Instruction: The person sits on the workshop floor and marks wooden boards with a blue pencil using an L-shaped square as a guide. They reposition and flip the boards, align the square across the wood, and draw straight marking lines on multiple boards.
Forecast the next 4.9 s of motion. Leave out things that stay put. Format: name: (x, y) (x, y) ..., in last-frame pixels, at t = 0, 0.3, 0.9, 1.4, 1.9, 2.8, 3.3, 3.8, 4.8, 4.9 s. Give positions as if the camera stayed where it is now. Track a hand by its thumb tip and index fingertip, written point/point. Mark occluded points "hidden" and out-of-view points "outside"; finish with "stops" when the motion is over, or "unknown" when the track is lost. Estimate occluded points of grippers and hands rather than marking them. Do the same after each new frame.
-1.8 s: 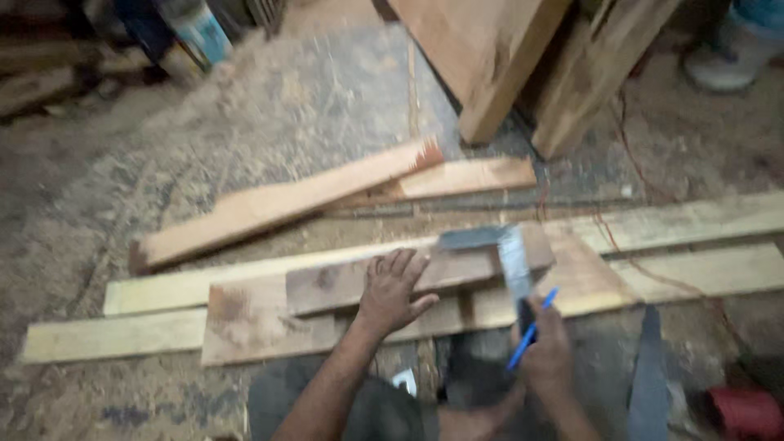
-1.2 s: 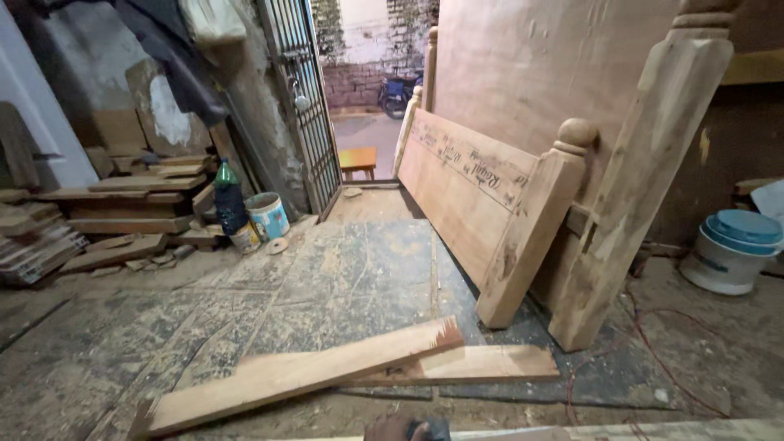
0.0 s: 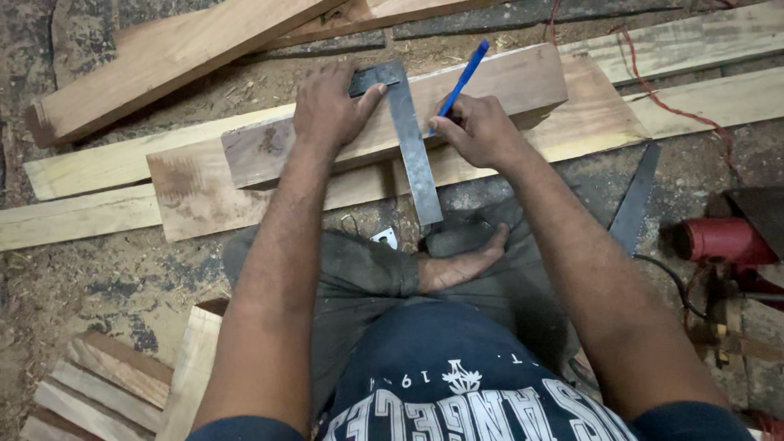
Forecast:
L-shaped metal try square: (408, 129) (408, 128) (412, 128) (410, 130) (384, 89) (400, 97) (400, 97) (394, 94) (627, 182) (643, 194)
blue pencil: (461, 83) (458, 86) (466, 102) (490, 89) (495, 86) (480, 108) (453, 125) (427, 112) (618, 259) (628, 244)
left hand: (383, 87)/(354, 61) (384, 88)/(357, 68) (385, 90)/(363, 70) (371, 89)/(360, 72) (329, 66)/(327, 63) (373, 177)/(388, 155) (372, 179)/(391, 156) (369, 179)/(388, 156) (534, 251)/(549, 202) (474, 190)/(483, 126)
right hand: (433, 121)/(438, 122) (431, 125)/(437, 125) (439, 127)/(443, 125) (451, 96)/(450, 93) (455, 93)/(453, 88) (442, 118)/(444, 112) (433, 138)/(436, 130) (411, 103)/(413, 92) (557, 234)/(555, 223) (585, 222)/(593, 218)

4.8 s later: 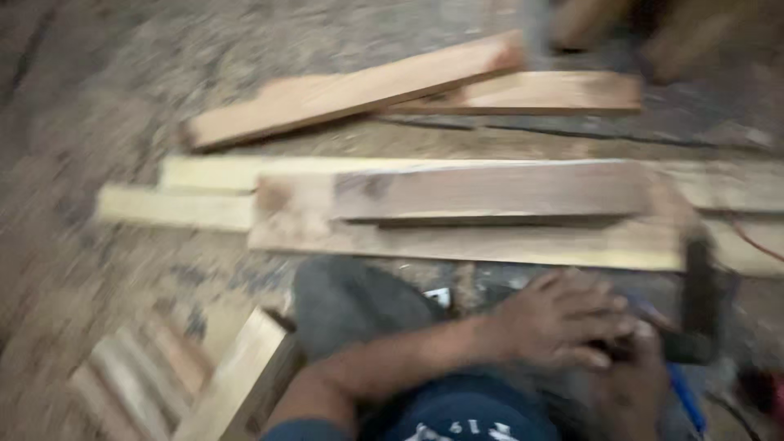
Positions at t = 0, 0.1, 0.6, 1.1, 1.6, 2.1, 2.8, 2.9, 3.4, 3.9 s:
L-shaped metal try square: (698, 306) (714, 324) (661, 338) (650, 326) (651, 317) (641, 331) (646, 333) (649, 328) (644, 325) (678, 310)
blue pencil: (680, 386) (692, 374) (622, 392) (606, 403) (599, 381) (601, 383) (605, 386) (606, 386) (602, 376) (636, 369)
thick brown wooden block with white edges: (492, 194) (492, 194) (492, 185) (493, 204) (494, 199) (488, 198) (466, 194) (462, 197) (462, 195) (459, 185)
left hand: (590, 348)/(614, 303) (536, 273)/(556, 217) (465, 214)/(488, 169) (467, 234)/(488, 218) (468, 226)/(489, 208) (463, 231)/(474, 161) (449, 231)/(468, 212) (451, 237)/(467, 215) (461, 228)/(477, 159) (466, 210)/(466, 149)
right hand: (612, 339)/(611, 328) (644, 337)/(653, 334) (600, 356)/(608, 363) (588, 356)/(598, 358) (577, 356)/(596, 355) (581, 369)/(614, 361) (580, 368)/(613, 363) (582, 369)/(612, 364) (582, 363)/(614, 355) (612, 355)/(643, 345)

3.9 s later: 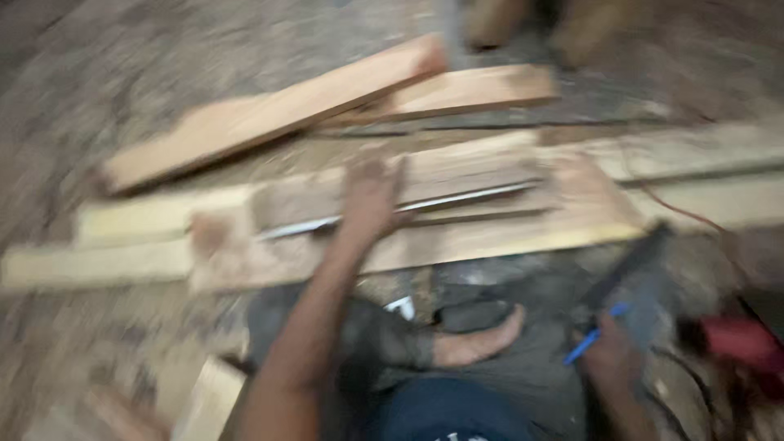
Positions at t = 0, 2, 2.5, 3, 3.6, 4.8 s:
L-shaped metal try square: (619, 276) hidden (589, 221) (589, 205) stops
blue pencil: (592, 337) hidden hidden (585, 269) (570, 267) (559, 258)
thick brown wooden block with white edges: (398, 196) (266, 228) outside (154, 378) (162, 360) (162, 360)
left hand: (413, 216)/(403, 156) (292, 181)/(281, 158) (149, 425)/(126, 402) (207, 341)/(172, 314) (406, 232)/(408, 179) (416, 242)/(412, 191)

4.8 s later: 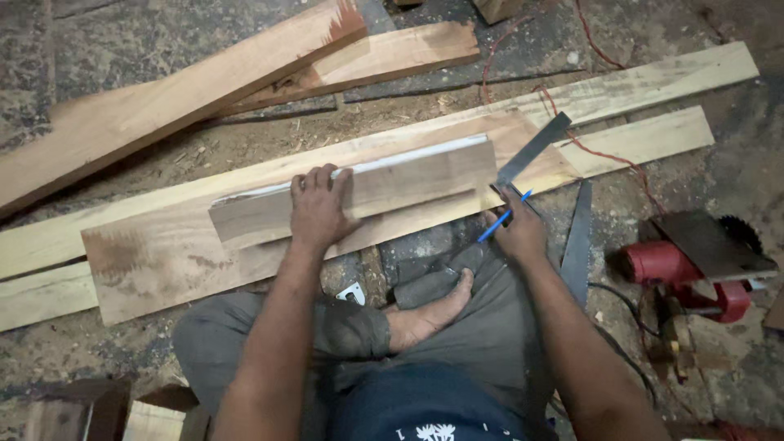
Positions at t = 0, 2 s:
blue pencil: (503, 217) (526, 248)
left hand: (361, 225)/(348, 171) (347, 210)/(329, 159)
right hand: (486, 216)/(504, 188) (511, 217)/(509, 212)

